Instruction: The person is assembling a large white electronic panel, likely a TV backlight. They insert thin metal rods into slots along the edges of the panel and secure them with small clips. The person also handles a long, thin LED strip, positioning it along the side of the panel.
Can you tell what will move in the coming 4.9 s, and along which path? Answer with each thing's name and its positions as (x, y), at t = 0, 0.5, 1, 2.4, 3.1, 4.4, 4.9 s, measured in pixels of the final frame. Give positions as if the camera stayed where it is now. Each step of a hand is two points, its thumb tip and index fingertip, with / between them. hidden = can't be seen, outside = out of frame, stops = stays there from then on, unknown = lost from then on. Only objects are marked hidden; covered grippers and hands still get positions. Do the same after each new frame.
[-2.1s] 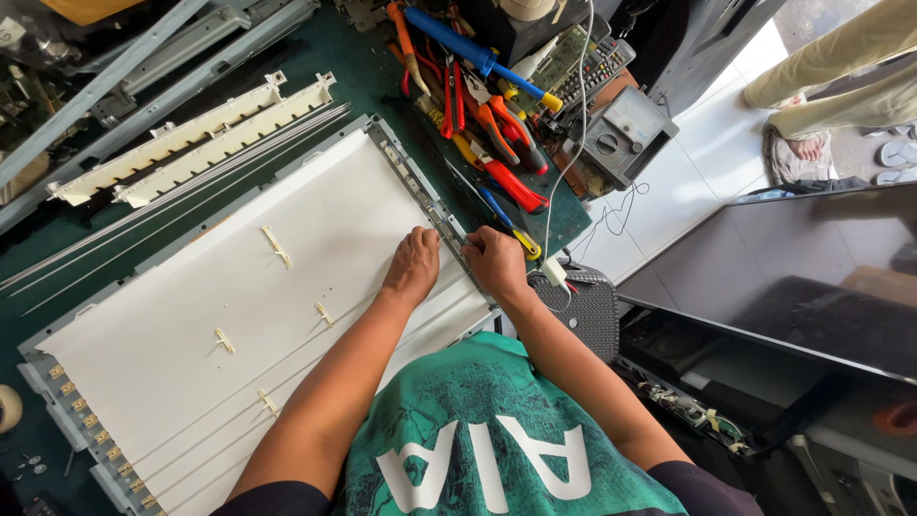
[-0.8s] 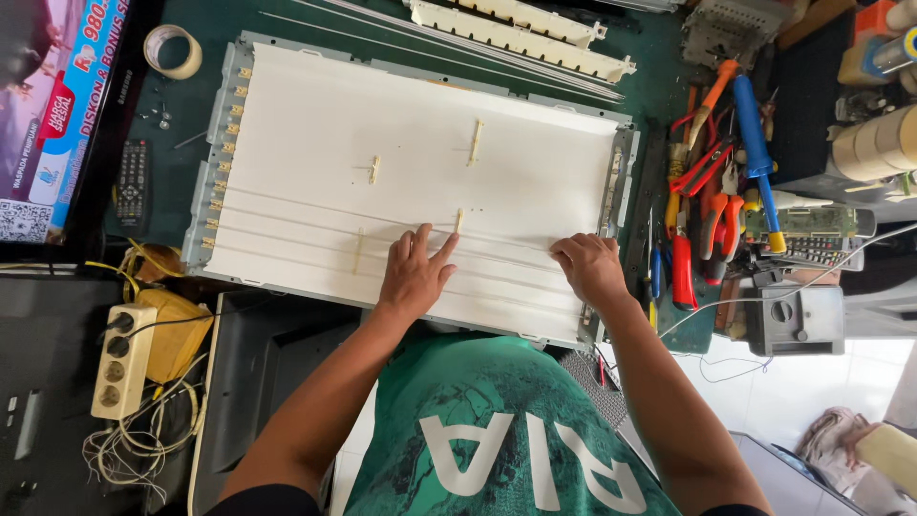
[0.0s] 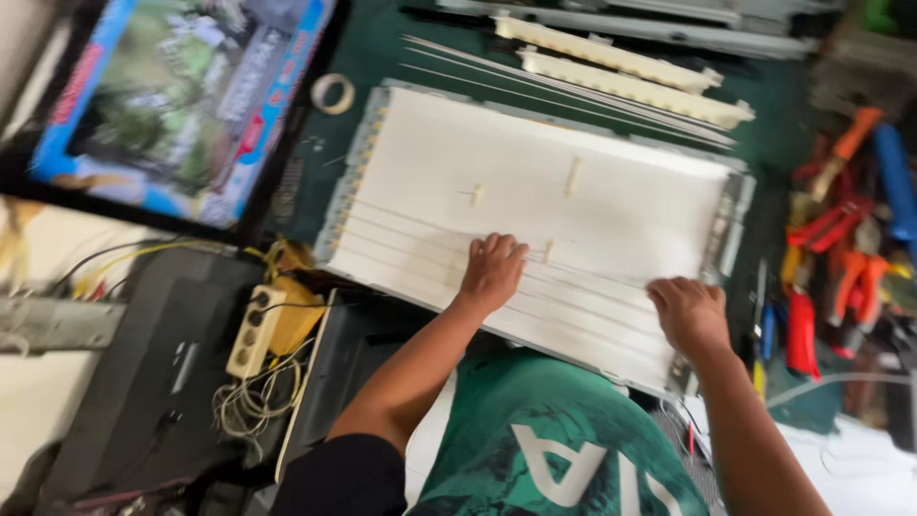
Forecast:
thin lamp tube: (510, 255) (526, 238) (524, 180) hidden hidden hidden hidden
thin lamp tube: (527, 281) (527, 281) (527, 281) (500, 268) (517, 273) (508, 272) (502, 264)
left hand: (523, 265)/(526, 252) (497, 231)/(502, 233) (498, 193)/(495, 166) (638, 319)/(644, 314) (678, 331)/(676, 324) (622, 305)/(635, 298) (555, 281)/(560, 268)
right hand: (650, 295)/(650, 288) (690, 298)/(688, 294) (640, 206)/(635, 200) (702, 358)/(713, 352) (697, 363)/(695, 343) (678, 338)/(692, 327) (644, 317)/(642, 308)

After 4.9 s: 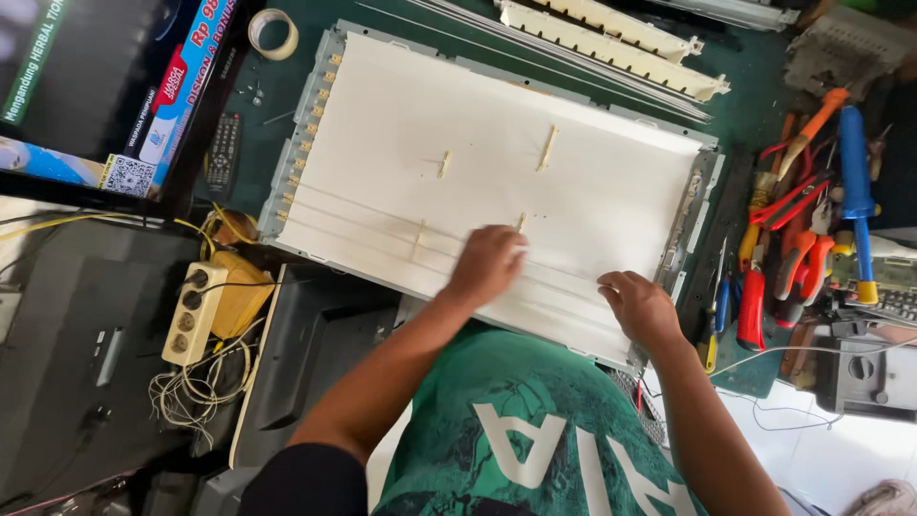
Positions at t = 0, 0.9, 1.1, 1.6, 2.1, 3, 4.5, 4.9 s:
thin lamp tube: (461, 241) (471, 243) (471, 247) (470, 238) (551, 78) hidden hidden hidden
left hand: (516, 258)/(522, 245) (419, 227)/(411, 219) (415, 228)/(410, 218) (422, 220)/(420, 217) (467, 63)/(483, 61) (464, 143)/(468, 137) (625, 312)/(625, 306) (628, 305)/(625, 302)
right hand: (604, 292)/(602, 283) (607, 295)/(603, 290) (606, 294)/(605, 289) (638, 303)/(637, 296) (723, 348)/(734, 341) (658, 352)/(664, 349) (643, 334)/(641, 322) (643, 334)/(641, 321)

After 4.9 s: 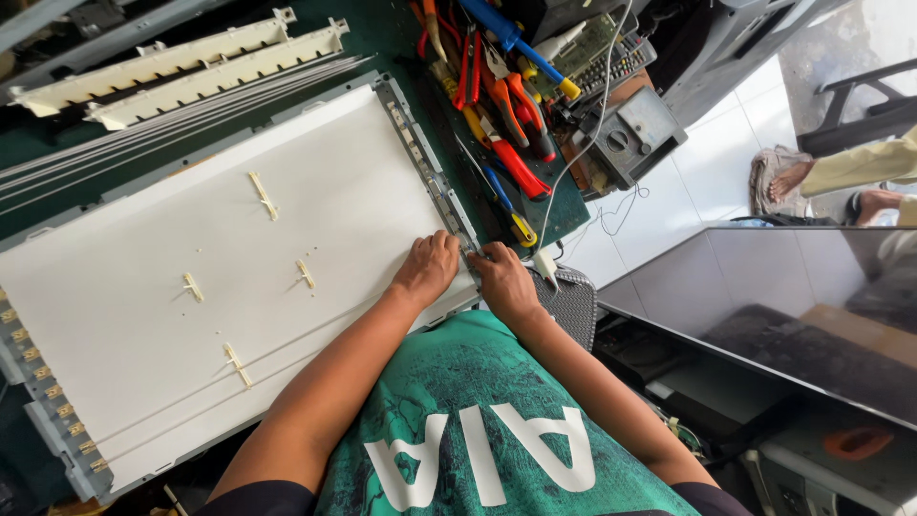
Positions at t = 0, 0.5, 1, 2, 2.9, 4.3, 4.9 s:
thin lamp tube: (289, 343) (295, 342) (305, 336) (301, 338) (226, 189) hidden hidden
left hand: (453, 252)/(449, 252) (407, 283)/(404, 277) (278, 355)/(261, 348) (248, 399)/(224, 385) (121, 232)/(116, 216) (390, 311)/(392, 296) (468, 272)/(462, 273)
right hand: (478, 266)/(469, 257) (437, 275)/(427, 256) (415, 282)/(411, 277) (417, 285)/(415, 283) (506, 219)/(511, 205) (479, 284)/(475, 271) (484, 267)/(489, 258)

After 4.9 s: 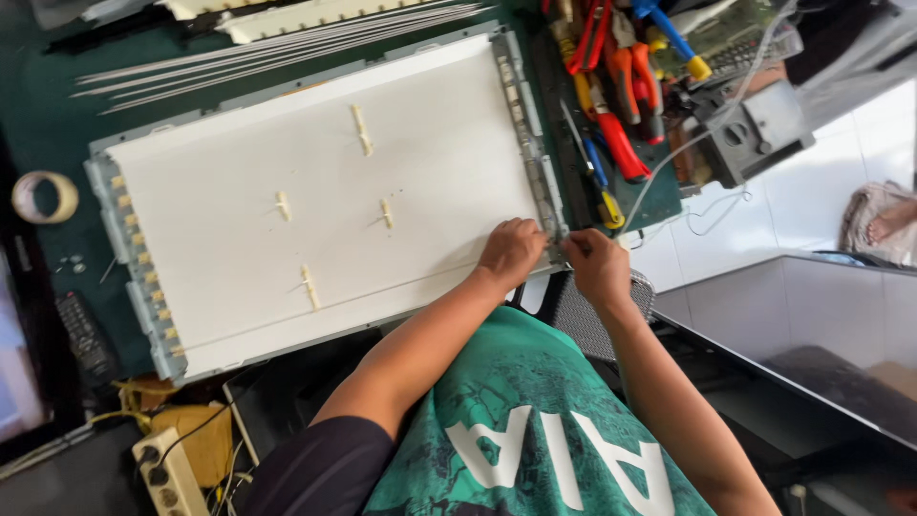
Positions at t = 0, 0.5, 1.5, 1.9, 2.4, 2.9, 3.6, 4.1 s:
thin lamp tube: (358, 297) (359, 296) (360, 293) (371, 284) (368, 286) (369, 289) (369, 289) (359, 273)
left hand: (547, 246)/(541, 246) (542, 239)/(534, 239) (481, 255)/(483, 243) (355, 289)/(349, 278) (314, 320)/(310, 310) (302, 310)/(299, 307) (309, 305)/(307, 306) (303, 294)/(302, 293)
right hand: (565, 244)/(572, 236) (562, 241)/(565, 237) (499, 254)/(492, 235) (498, 253)/(496, 251) (495, 255)/(493, 251) (494, 253)/(491, 251) (501, 254)/(498, 251) (525, 236)/(516, 216)

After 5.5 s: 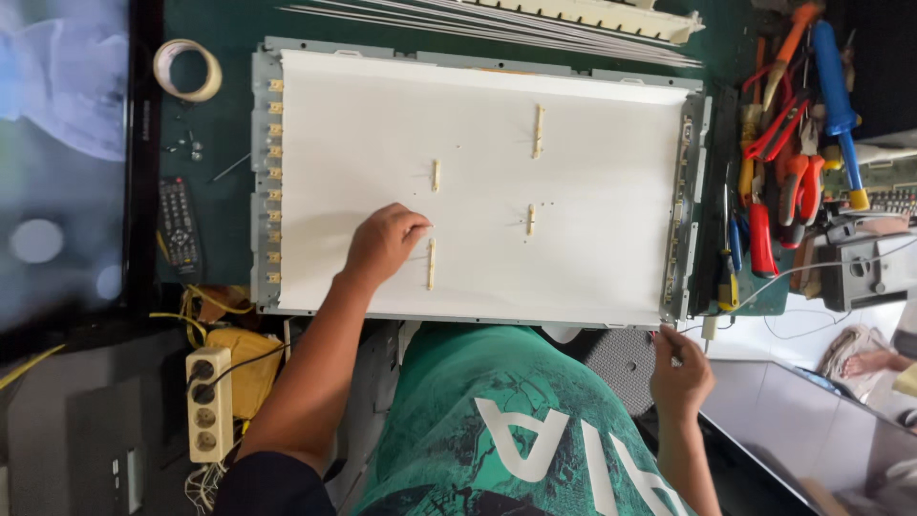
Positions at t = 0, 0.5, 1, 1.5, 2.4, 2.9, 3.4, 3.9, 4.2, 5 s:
large white backlight panel: (483, 193) (483, 193) (483, 193) (483, 193) (485, 204) (480, 218) (501, 195) (616, 111) (660, 132) (567, 339)
left hand: (423, 228)/(425, 224) (424, 260)/(424, 254) (423, 261)/(424, 253) (424, 262)/(421, 251) (279, 219)/(254, 212) (284, 208)/(266, 232) (250, 199)/(230, 206) (148, 124)/(109, 126) (86, 142)/outside (28, 351)/(8, 311)
right hand: (660, 336)/(664, 329) (642, 332)/(644, 322) (657, 325)/(658, 316) (665, 313)/(667, 305) (667, 253)/(681, 253) (689, 256)/(688, 267) (757, 234)/(747, 276) outside outside outside

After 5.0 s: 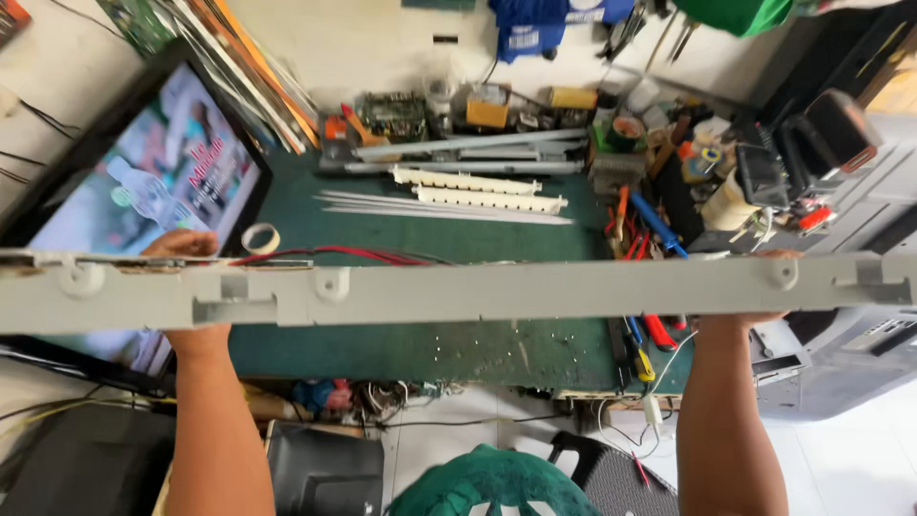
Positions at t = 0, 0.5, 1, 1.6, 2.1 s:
large white backlight panel: (466, 291) (419, 363) (427, 277) (451, 289) (450, 273)
left hand: (185, 257)/(186, 239) (89, 331)/(112, 286) (130, 292)/(166, 303) (264, 260)/(267, 303) (279, 246)/(280, 276)
right hand: (808, 288)/(790, 257) (757, 316)/(747, 288) (762, 306)/(725, 298) (642, 270)/(655, 304) (635, 257)/(630, 286)

